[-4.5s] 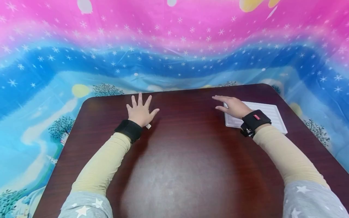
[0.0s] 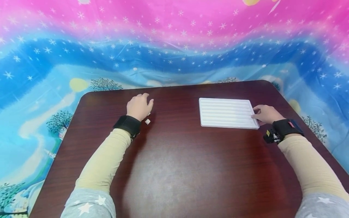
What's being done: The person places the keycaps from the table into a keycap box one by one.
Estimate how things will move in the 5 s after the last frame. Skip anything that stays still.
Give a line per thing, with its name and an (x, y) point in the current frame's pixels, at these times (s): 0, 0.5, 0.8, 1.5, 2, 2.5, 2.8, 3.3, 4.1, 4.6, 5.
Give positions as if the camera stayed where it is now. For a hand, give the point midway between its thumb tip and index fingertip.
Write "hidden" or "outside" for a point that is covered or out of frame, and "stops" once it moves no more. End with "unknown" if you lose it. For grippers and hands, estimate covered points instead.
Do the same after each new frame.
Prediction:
white grooved keycap box: (228, 113) (224, 113) (222, 113) (216, 114) (212, 115) (206, 115) (200, 115) (194, 117) (189, 119) stops
left hand: (152, 97) (171, 101) (185, 106) (189, 110) (186, 110) (180, 112) (175, 113) (168, 116) (163, 119) stops
right hand: (256, 115) (251, 114) (250, 114) (243, 116) (238, 115) (232, 114) (226, 113) (220, 113) (215, 114) stops

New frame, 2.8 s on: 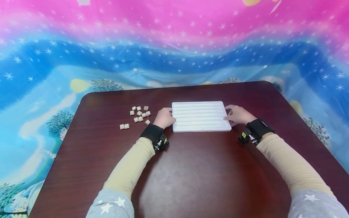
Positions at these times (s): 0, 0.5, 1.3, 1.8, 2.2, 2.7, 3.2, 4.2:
white grooved keycap box: (201, 116) (194, 118) (189, 120) stops
left hand: (175, 114) (168, 117) (163, 120) (163, 120) (164, 120) (151, 115) (142, 117) (143, 118)
right hand: (227, 114) (220, 114) (215, 115) stops

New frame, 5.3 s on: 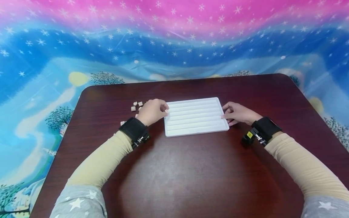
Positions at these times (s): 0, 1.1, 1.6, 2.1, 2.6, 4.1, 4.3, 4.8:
small beige keycap: (167, 111) (191, 110) (198, 109) (205, 109) (212, 108) hidden hidden hidden
left hand: (170, 111) (194, 110) (201, 110) (208, 109) (214, 108) (220, 107) stops

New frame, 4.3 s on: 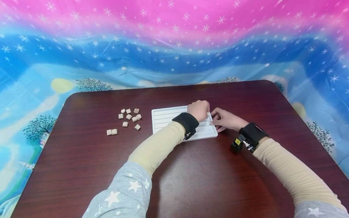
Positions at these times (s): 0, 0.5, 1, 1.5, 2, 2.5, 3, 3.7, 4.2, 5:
left hand: (209, 113) (209, 113) (210, 112) (208, 111) (203, 111) (194, 111) (176, 110) (152, 117) (142, 126) (140, 127)

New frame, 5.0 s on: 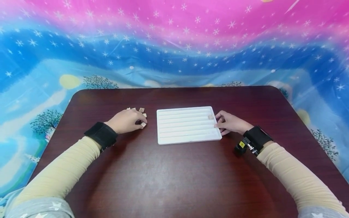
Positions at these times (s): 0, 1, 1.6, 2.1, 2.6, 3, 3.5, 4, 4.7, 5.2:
small beige keycap: (143, 125) (162, 118) (173, 116) (183, 115) (190, 112) (193, 113) (201, 113) (204, 115) hidden hidden
left hand: (146, 126) (164, 119) (175, 117) (186, 117) (193, 114) (197, 114) (203, 114) (206, 115) (208, 116) (210, 115)

